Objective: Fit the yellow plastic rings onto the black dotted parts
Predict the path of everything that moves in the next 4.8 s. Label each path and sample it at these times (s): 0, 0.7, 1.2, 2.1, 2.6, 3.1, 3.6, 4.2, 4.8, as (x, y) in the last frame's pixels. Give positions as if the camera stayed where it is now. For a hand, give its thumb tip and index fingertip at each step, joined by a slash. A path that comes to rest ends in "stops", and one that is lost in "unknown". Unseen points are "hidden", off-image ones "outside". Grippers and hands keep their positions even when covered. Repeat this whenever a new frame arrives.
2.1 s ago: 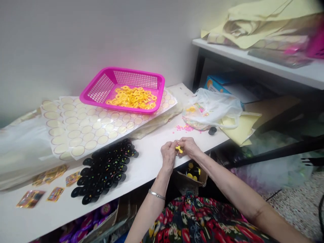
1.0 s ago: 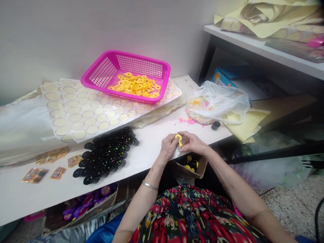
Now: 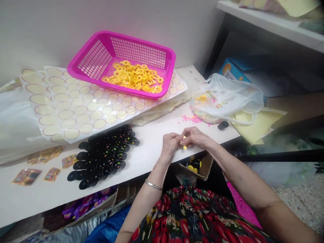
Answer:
yellow plastic ring: (184, 142) (183, 142) (189, 154) (191, 152) (202, 175) hidden hidden hidden hidden
black dotted round part: (136, 142) (136, 142) (136, 142) (136, 142) (136, 142) (136, 142) (145, 142) (156, 142) (185, 137)
left hand: (184, 136)/(183, 139) (185, 146)/(184, 140) (191, 157)/(190, 150) (190, 154)/(192, 148) (200, 177)/(203, 173) (188, 165)/(191, 162) (138, 141)/(135, 144) (159, 143)/(157, 139) (190, 141)/(185, 137)
right hand: (180, 144)/(183, 139) (189, 149)/(184, 140) (188, 162)/(183, 145) (189, 158)/(186, 145) (200, 139)/(199, 139) (181, 123)/(179, 124) (194, 122)/(192, 123) (192, 117)/(188, 117) (212, 100)/(210, 98)

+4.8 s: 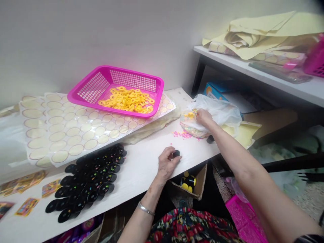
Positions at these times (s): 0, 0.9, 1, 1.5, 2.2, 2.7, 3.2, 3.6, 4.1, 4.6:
black dotted round part: (176, 154) (173, 153) stops
left hand: (181, 158)/(177, 154) (175, 156)/(172, 148) (173, 156)/(171, 148) (174, 156)/(170, 147) (173, 155)/(169, 147) (173, 155)/(170, 148) (173, 154)/(170, 147) (173, 155)/(170, 147) (173, 155)/(172, 150) (172, 155)/(171, 150)
right hand: (199, 118)/(198, 116) (190, 128)/(190, 127) (188, 141)/(188, 141) (190, 145)/(188, 143) (186, 151)/(185, 152) (183, 155)/(184, 157) (193, 157)/(191, 157) (200, 135)/(196, 137) (173, 145)/(174, 148) (168, 142)/(167, 143)

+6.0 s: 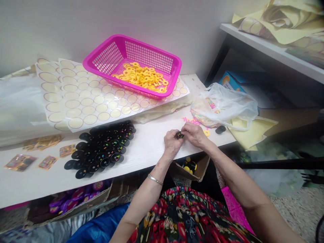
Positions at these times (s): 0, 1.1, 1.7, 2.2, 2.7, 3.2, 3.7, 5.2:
yellow plastic ring: hidden hidden (193, 133) (193, 132) (182, 134) (181, 134) (184, 134) (184, 136)
left hand: (182, 137)/(182, 134) (181, 138)/(181, 133) (183, 140)/(183, 134) (184, 141)/(182, 134) (184, 139)/(183, 137) (181, 136)/(179, 132) (183, 131)/(182, 133) (190, 143)/(179, 131)
right hand: (183, 131)/(182, 134) (185, 133)/(183, 135) (193, 136)/(198, 137) (192, 134)/(194, 135) (183, 138)/(183, 137) (183, 136)/(183, 138) (181, 137)/(181, 132) (187, 134)/(188, 136)

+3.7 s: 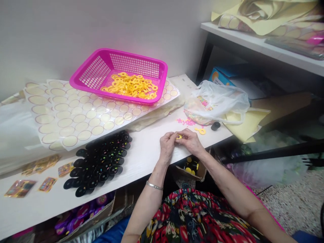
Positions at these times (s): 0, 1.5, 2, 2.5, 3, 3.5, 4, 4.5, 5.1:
black dotted round part: (178, 139) (178, 142) (186, 147) hidden hidden hidden hidden hidden hidden
yellow plastic ring: (179, 137) (178, 139) (186, 144) (194, 158) (197, 159) (190, 152) (198, 175) hidden hidden
left hand: (177, 134)/(178, 136) (186, 145)/(174, 134) (191, 153)/(187, 142) (200, 166)/(202, 158) (201, 165)/(204, 161) (194, 159)/(193, 154) (177, 152)/(176, 148) (140, 144)/(140, 144) (135, 139)/(134, 137)
right hand: (176, 140)/(176, 135) (182, 136)/(183, 138) (189, 137)/(185, 142) (196, 159)/(189, 152) (201, 167)/(191, 154) (190, 159)/(181, 147) (199, 181)/(193, 175) (197, 173)/(193, 169) (194, 129)/(192, 131)

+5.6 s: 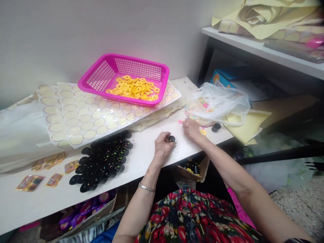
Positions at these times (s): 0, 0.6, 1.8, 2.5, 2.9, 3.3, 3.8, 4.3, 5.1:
left hand: (174, 142)/(171, 135) (178, 142)/(174, 135) (179, 143)/(178, 140) (179, 143)/(179, 140) (178, 143)/(179, 139) (178, 144)/(179, 139) (181, 143)/(180, 140) stops
right hand: (187, 126)/(184, 127) (184, 138)/(184, 138) (178, 138)/(178, 141) (179, 138)/(176, 140) (179, 138)/(177, 141) (179, 138)/(177, 140) (180, 138)/(178, 140) (179, 138)/(177, 141) (191, 132)/(189, 134)

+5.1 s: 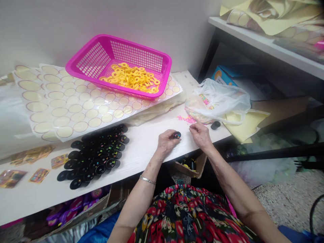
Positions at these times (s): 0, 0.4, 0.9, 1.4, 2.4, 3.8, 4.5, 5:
yellow plastic ring: (201, 129) (201, 129) (201, 129) (201, 129) (201, 129) (200, 128) (176, 134) (174, 133)
left hand: (181, 140)/(179, 135) (180, 139)/(178, 135) (179, 139)/(178, 135) (180, 140)/(178, 134) (180, 139)/(180, 136) (180, 140)/(179, 135) (179, 140)/(178, 137) (171, 133)/(171, 131)
right hand: (191, 129)/(189, 130) (191, 125)/(188, 125) (181, 118)/(181, 121) (186, 135)/(184, 137) (178, 134)/(178, 137) (200, 130)/(202, 127) (178, 137)/(176, 136) (177, 137)/(176, 137)

